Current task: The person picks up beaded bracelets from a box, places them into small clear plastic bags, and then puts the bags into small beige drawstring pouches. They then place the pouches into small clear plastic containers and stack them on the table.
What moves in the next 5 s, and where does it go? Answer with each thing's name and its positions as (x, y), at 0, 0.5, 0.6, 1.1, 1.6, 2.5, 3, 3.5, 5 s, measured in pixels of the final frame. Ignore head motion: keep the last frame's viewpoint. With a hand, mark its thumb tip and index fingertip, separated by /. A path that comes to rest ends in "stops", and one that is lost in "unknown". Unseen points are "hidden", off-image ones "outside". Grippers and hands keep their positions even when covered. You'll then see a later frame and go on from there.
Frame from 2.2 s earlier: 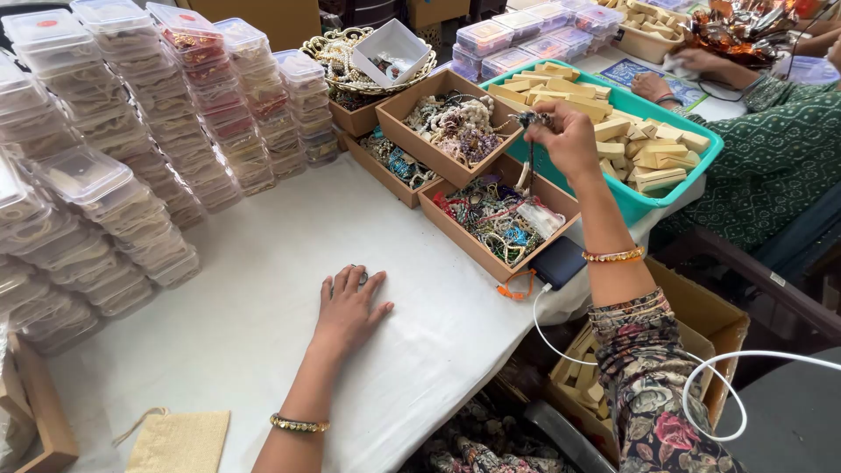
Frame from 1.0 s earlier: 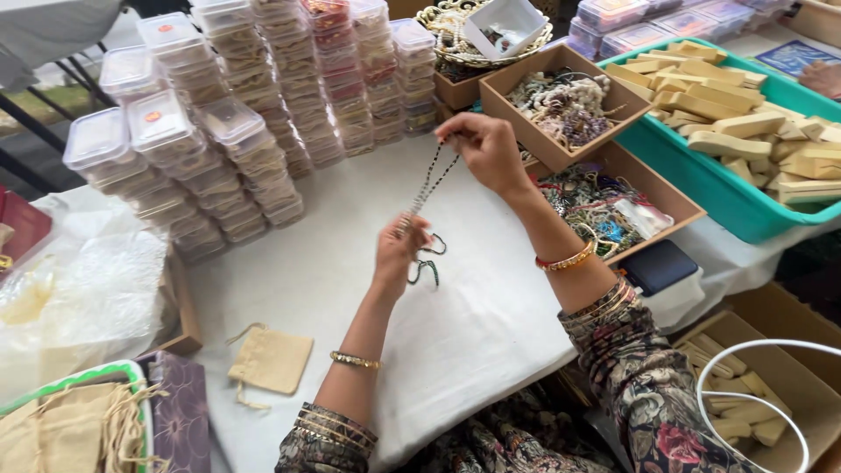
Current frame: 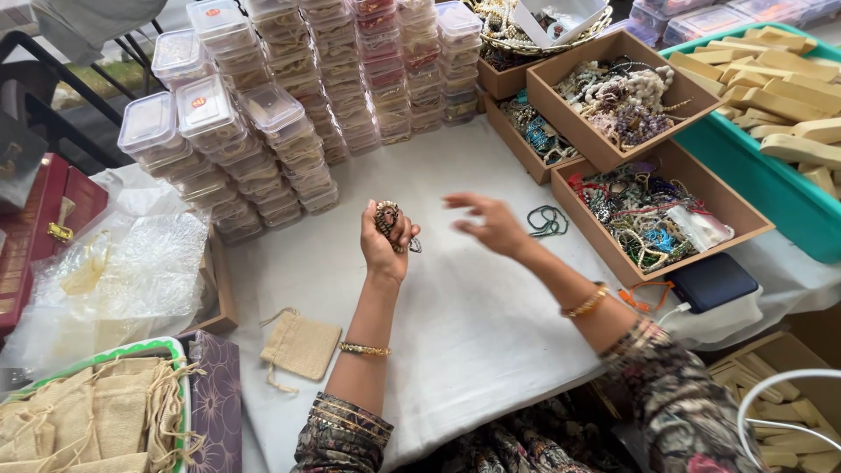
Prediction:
black and white bead strand: (389, 221) (376, 232) (373, 232) (414, 246) (420, 237) (383, 222) (356, 218) (331, 214) hidden
thin loose thread: hidden hidden hidden (366, 276) (366, 276) (366, 276) (366, 276) (416, 272) (466, 467)
left hand: (369, 200)/(385, 226) (343, 215)/(368, 227) (343, 212)/(369, 231) (408, 221)/(416, 236) (400, 217)/(431, 225) (382, 213)/(388, 206) (358, 209)/(363, 206) (335, 205)/(338, 201) (450, 225)/(437, 200)
right hand: (451, 225)/(445, 197) (420, 247)/(409, 235) (418, 247)/(406, 241) (418, 245)/(415, 236) (434, 226)/(425, 221) (408, 232)/(395, 215) (417, 220)/(417, 236) (415, 293)/(409, 294) (446, 206)/(422, 209)

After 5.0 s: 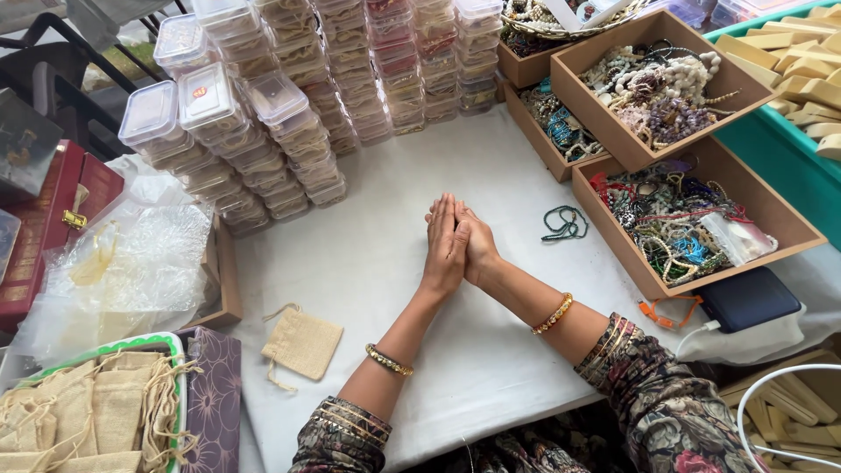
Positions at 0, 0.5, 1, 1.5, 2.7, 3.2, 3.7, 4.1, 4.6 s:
black and white bead strand: hidden hidden (446, 222) (437, 230) (452, 216) (456, 211) (437, 239) (413, 258) (418, 249)
small clear zip bag: hidden hidden hidden hidden (391, 275) (382, 265) (378, 262) stops
small clear zip bag: hidden hidden hidden hidden (404, 296) (413, 313) (422, 331) (428, 344) (428, 344)
left hand: (464, 222)/(450, 195) (465, 230)/(431, 185) (425, 234)/(371, 173) (124, 326)/(97, 275) (371, 276)/(387, 274) (391, 283)/(386, 273) (382, 272)/(378, 274) (385, 260)/(382, 263) (393, 264)/(392, 268)
right hand: (460, 203)/(435, 204) (443, 210)/(427, 206) (444, 213)/(439, 200) (428, 230)/(429, 208) (443, 223)/(445, 196) (450, 229)/(448, 193) (440, 251)/(422, 237) (411, 275)/(396, 262) (418, 259)/(405, 241)

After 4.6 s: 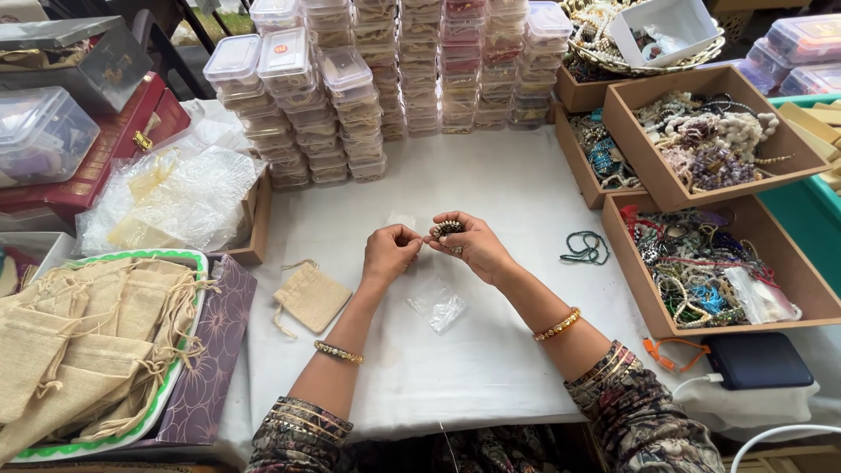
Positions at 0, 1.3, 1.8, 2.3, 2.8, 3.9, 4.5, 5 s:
black and white bead strand: (447, 230) (450, 235) (447, 239) (435, 238) (445, 249) (433, 244) (429, 262) (427, 252)
small clear zip bag: (413, 231) (435, 247) (437, 248) (433, 246) (443, 254) (434, 234) (435, 251) (428, 239)
left hand: (420, 241)/(418, 244) (433, 237)/(432, 243) (434, 237)/(433, 243) (425, 228)/(422, 232) (437, 244)/(435, 242) (430, 224)/(425, 221) (440, 235)/(432, 226) (426, 221)/(420, 227)

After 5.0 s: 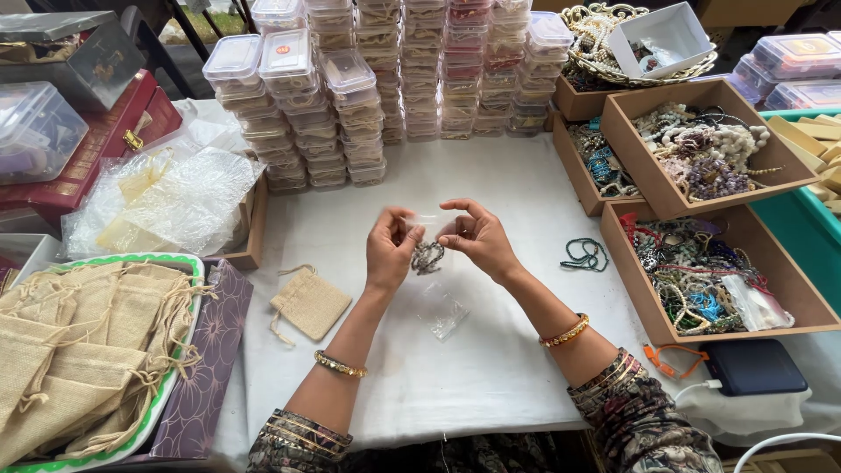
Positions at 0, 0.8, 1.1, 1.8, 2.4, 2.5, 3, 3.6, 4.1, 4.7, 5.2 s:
black and white bead strand: (426, 258) (426, 249) (420, 260) (426, 252) (421, 261) (423, 262) (419, 255) (415, 255) (448, 227) stops
small clear zip bag: (427, 244) (427, 247) (422, 254) (428, 246) (426, 251) (428, 252) (424, 246) (420, 246) (456, 219) stops
beige drawstring pouch: hidden hidden hidden hidden hidden hidden (43, 332) (224, 190) (414, 244) (428, 242) (424, 237)
left hand: (425, 226)/(419, 232) (418, 242)/(424, 232) (412, 238)/(418, 231) (425, 253)/(420, 236) (42, 328)/outside (45, 368)/outside (79, 347)/outside (241, 215)/(184, 167) (419, 266)/(414, 206) (426, 240)/(422, 228) (422, 233)/(431, 210)
right hand: (440, 238)/(441, 210) (437, 243)/(437, 235) (431, 246)/(433, 242) (433, 259)/(429, 241) (428, 258)/(422, 248) (428, 260)/(424, 250) (424, 252)/(420, 240) (423, 252)/(417, 239) (451, 225)/(449, 215) (464, 218)/(462, 207) (440, 242)/(430, 243)

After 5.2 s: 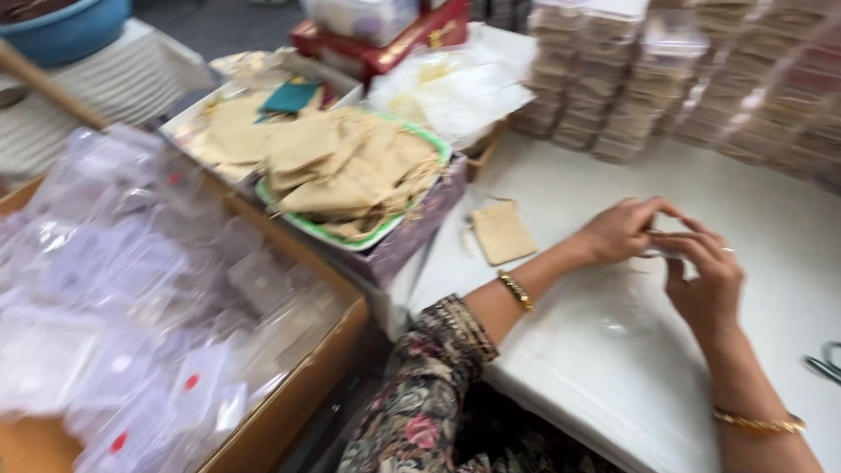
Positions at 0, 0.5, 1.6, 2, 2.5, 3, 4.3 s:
small clear zip bag: (706, 239) (699, 240) (678, 249) (670, 252) (675, 247) (679, 242) (676, 232)
beige drawstring pouch: (650, 236) (657, 222) (667, 213) (671, 217) (651, 243) (649, 246) (647, 252)
left hand: (650, 232)/(679, 215) (672, 228)/(656, 199) (657, 229)/(662, 228) (656, 226)/(665, 223) (656, 230)/(672, 207) (669, 246)/(674, 227) (667, 232)/(674, 229)
right hand: (672, 249)/(662, 244) (692, 243)/(697, 235) (669, 251)/(660, 239) (669, 254)/(670, 236) (660, 250)/(659, 234) (670, 239)/(686, 234) (680, 240)/(685, 235)

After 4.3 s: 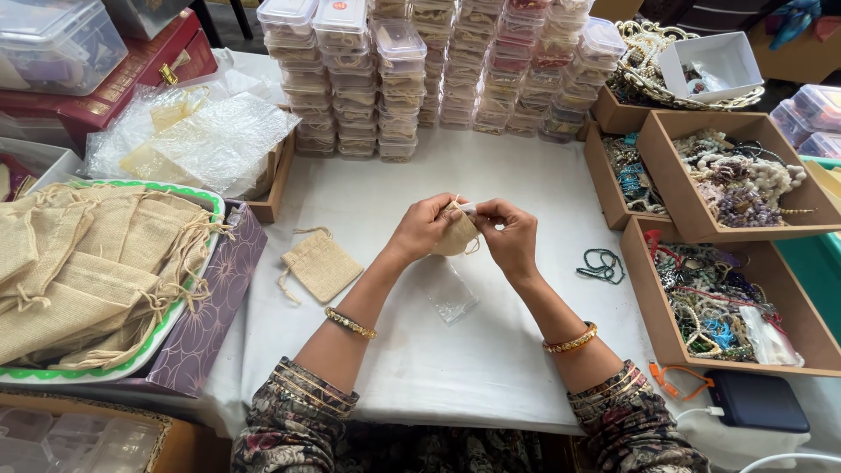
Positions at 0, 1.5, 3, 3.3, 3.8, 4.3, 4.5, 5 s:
left hand: (461, 211)/(466, 206) (455, 220)/(463, 203) (457, 192)/(452, 182) (460, 212)/(457, 210) (468, 221)/(466, 212) (473, 230)/(473, 217) (471, 225)/(471, 216) (461, 210)/(457, 210)
right hand: (473, 214)/(474, 209) (466, 223)/(471, 202) (464, 237)/(470, 229) (475, 224)/(483, 209) (474, 225)/(477, 218) (474, 224)/(483, 217) (470, 229)/(477, 220) (478, 220)/(482, 215)

